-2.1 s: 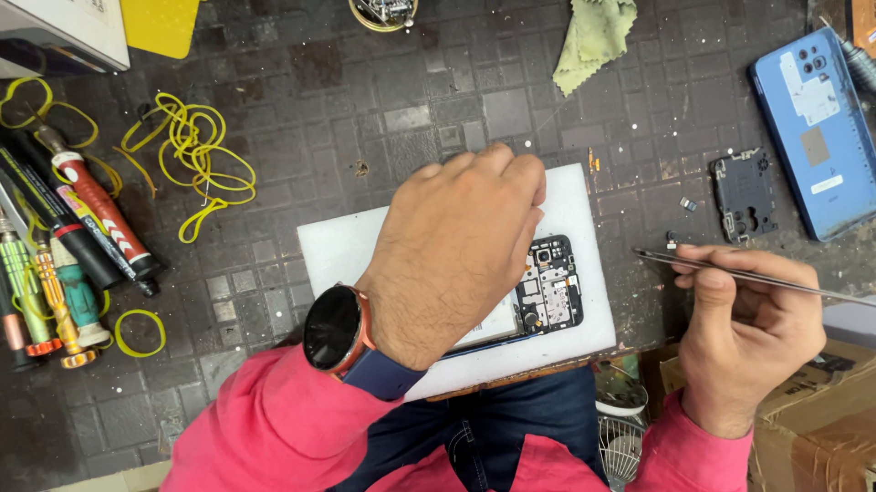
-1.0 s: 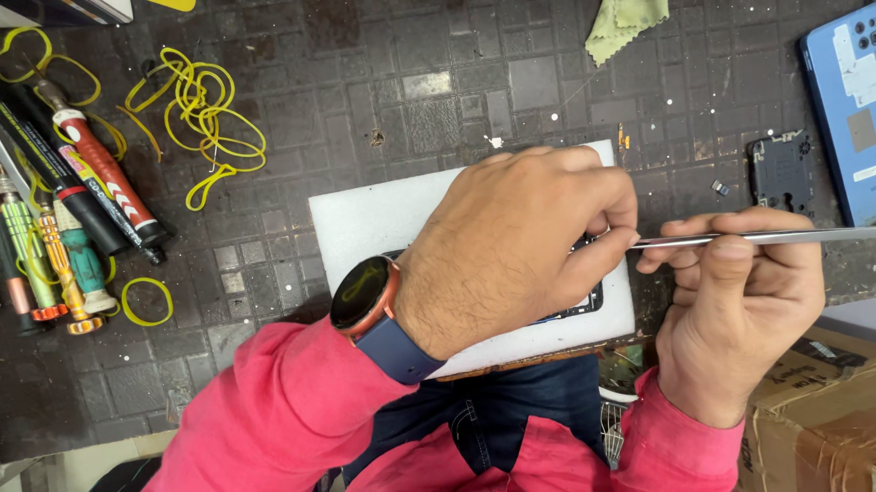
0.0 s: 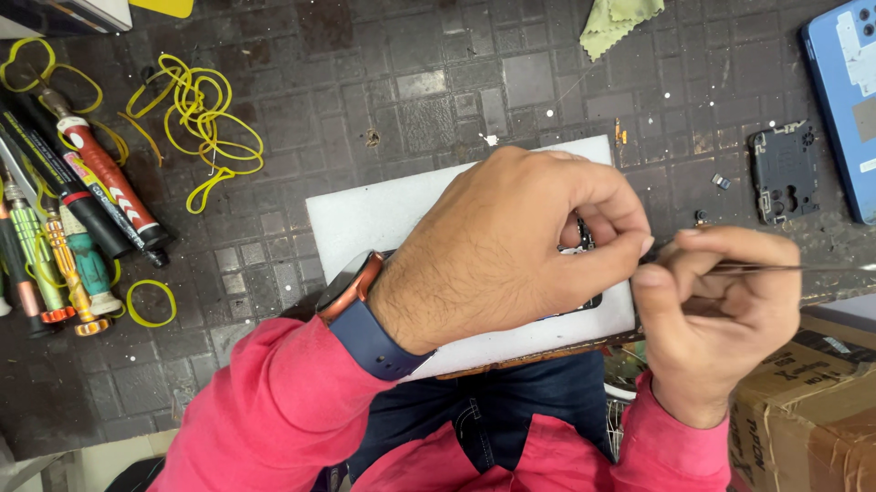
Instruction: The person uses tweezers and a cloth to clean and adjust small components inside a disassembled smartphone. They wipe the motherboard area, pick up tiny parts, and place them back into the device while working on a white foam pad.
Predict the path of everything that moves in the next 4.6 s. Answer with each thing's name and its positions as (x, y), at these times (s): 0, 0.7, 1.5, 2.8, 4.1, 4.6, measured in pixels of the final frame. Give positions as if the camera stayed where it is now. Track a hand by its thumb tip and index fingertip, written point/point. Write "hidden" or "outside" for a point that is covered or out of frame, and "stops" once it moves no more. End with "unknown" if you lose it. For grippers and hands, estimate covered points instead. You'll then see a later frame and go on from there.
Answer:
metal tweezers: (766, 268) (736, 297) (741, 303) (677, 239) (804, 247) hidden
tiny camera module with flex tab: (649, 254) (659, 254) (655, 266) (614, 232) hidden hidden
left hand: (636, 249)/(632, 241) (640, 269)/(625, 261) (635, 262)/(636, 256) (639, 184)/(631, 180) (627, 170)/(618, 165) (623, 176)/(613, 172)
right hand: (647, 258)/(701, 253) (643, 255)/(682, 255) (644, 263)/(680, 257) (617, 242)/(630, 221) (738, 216)/(720, 220) outside/(838, 238)

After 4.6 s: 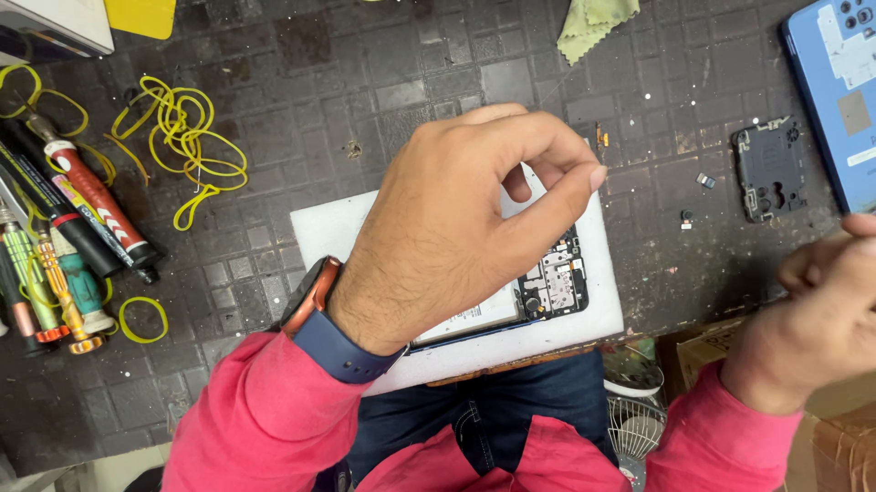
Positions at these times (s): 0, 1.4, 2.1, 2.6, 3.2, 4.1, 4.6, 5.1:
metal tweezers: hidden (790, 217) (798, 221) (779, 229) (754, 226) (757, 229) (796, 216) (786, 215)
tiny camera module with silver connector: (686, 219) (686, 219) (686, 219) (686, 219) (686, 219) (683, 224) (742, 217) (728, 214)
left hand: (591, 179)/(583, 175) (574, 187)/(559, 191) (561, 204)/(544, 193) (558, 192)/(537, 186) (560, 189)/(532, 175) (556, 189)/(527, 175) (554, 180)/(528, 166) (550, 173)/(520, 161)
right hand: (873, 244)/(830, 228) (725, 236)/(736, 196) (737, 240)/(741, 205) (718, 239)/(723, 209) (695, 227)/(709, 206) (694, 223)/(709, 229) (760, 223)/(771, 227) (745, 204)/(752, 205)

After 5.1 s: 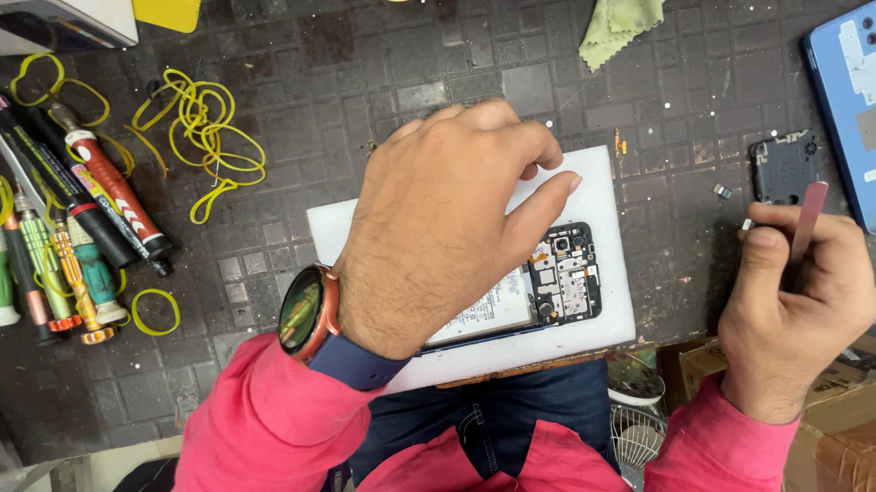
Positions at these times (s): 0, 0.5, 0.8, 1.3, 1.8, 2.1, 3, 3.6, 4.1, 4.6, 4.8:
metal tweezers: (803, 232) (796, 238) (748, 244) (610, 273) (608, 265) (651, 264) (818, 304) (823, 282) (728, 282) (717, 281) (716, 282)
tiny camera module with silver connector: (746, 228) (747, 227) (717, 240) (576, 274) stops
left hand: (572, 181)/(542, 168) (570, 200)/(546, 183) (572, 203)/(543, 184) (574, 198)/(544, 169) (574, 195)/(543, 166) (575, 196)/(544, 167) (552, 282)/(576, 210) (553, 278)/(575, 218) (547, 269)/(565, 220) stops
right hand: (763, 219)/(769, 220) (751, 232)/(762, 221) (724, 241)/(750, 233) (586, 277)/(596, 251) (581, 275)/(590, 243) (623, 267)/(627, 245) outside/(835, 316) (839, 299)/(841, 277) (659, 270)/(700, 264) (650, 269)/(694, 262) (652, 266)/(696, 259)

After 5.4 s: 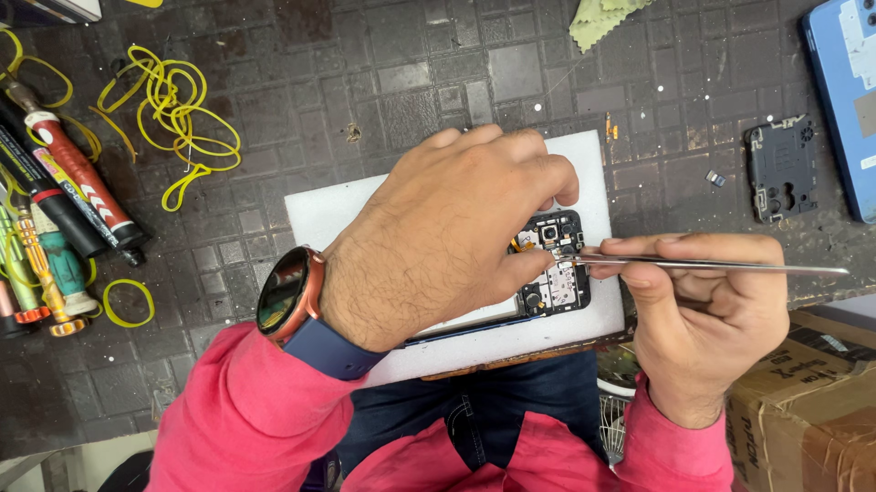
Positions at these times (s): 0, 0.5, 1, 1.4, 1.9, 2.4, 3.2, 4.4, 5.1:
metal tweezers: (712, 264) (714, 270) (713, 265) (717, 265) (721, 267) (727, 264) outside (836, 184) (828, 191)
left hand: (541, 254)/(556, 201) (535, 259)/(557, 201) (544, 254)/(555, 203) (545, 255)/(555, 210) (547, 251)/(557, 206) (555, 249)/(557, 203) (581, 233)/(562, 196) outside (481, 91)/outside
right hand: (639, 250)/(683, 243) (639, 255)/(686, 257) (639, 251)/(685, 255) (647, 250)/(689, 256) (647, 252)/(690, 256) (656, 247)/(696, 256) (785, 221)/(851, 200) (806, 218)/(797, 200) (806, 208)/(797, 194)

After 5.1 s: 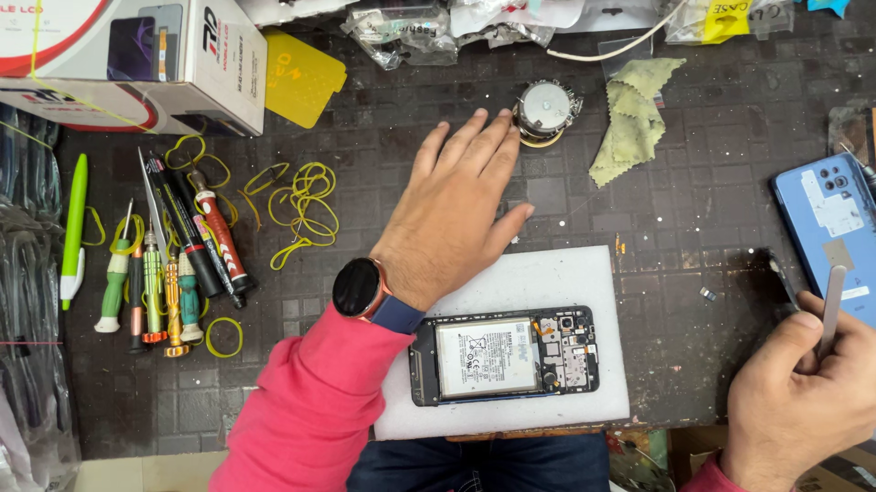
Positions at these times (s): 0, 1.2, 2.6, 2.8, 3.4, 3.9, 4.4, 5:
metal tweezers: (829, 314) (834, 316) (862, 324) (856, 338) (842, 375) (717, 335) (704, 328) (697, 328)
tiny camera module with flex tab: hidden (506, 144) (584, 228) (592, 250) (607, 308) (587, 319) (580, 321) (581, 324)
left hand: (525, 208)/(511, 128) (492, 159)/(476, 124) (563, 232)/(563, 222) (576, 250)/(575, 243) (596, 309)/(597, 299) (580, 312)/(574, 307) (574, 312)/(566, 308) (570, 317)/(566, 312)
right hand: (811, 328)/(804, 315) (812, 314)/(809, 306) (851, 359)/(811, 330) (875, 355)/(817, 334) outside/(843, 404) (720, 332)/(704, 329) (703, 326)/(691, 323) (682, 318)/(677, 322)

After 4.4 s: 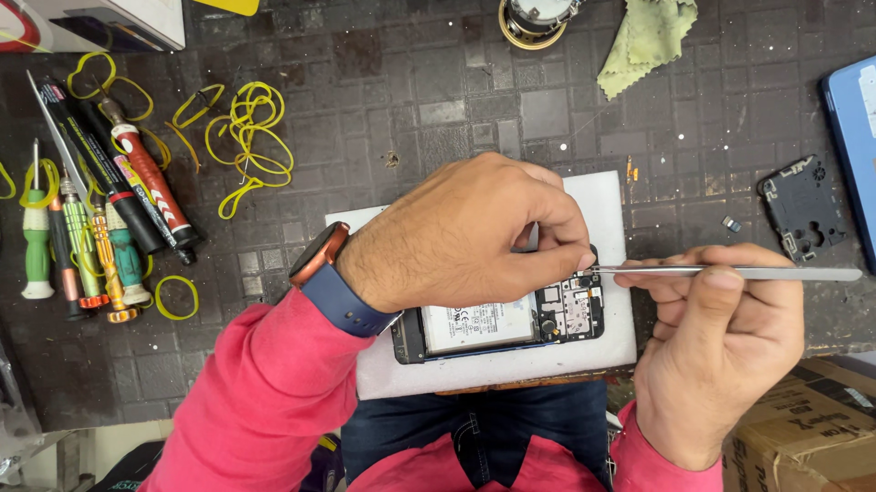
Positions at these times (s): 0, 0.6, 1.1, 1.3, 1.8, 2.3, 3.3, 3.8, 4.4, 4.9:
metal tweezers: (725, 271) (719, 272) (721, 275) (724, 278) (751, 286) (747, 285) (712, 288) (711, 286) stops
left hand: (579, 259)/(568, 253) (575, 265)/(568, 258) (584, 265)/(569, 259) (582, 262)/(568, 257) (565, 261)/(557, 253) (568, 287)/(563, 276) (554, 273)/(559, 270) (548, 286)/(557, 264) (559, 269)/(549, 262) (558, 272)/(551, 258)
right hand: (726, 269)/(709, 264) (704, 261)/(694, 265) (702, 259)/(693, 269) (708, 266)/(703, 272) (745, 285)/(741, 280) (750, 286)/(737, 285) (677, 271)/(694, 278) (673, 266)/(687, 276) (668, 265)/(679, 277) (666, 269)/(677, 276)

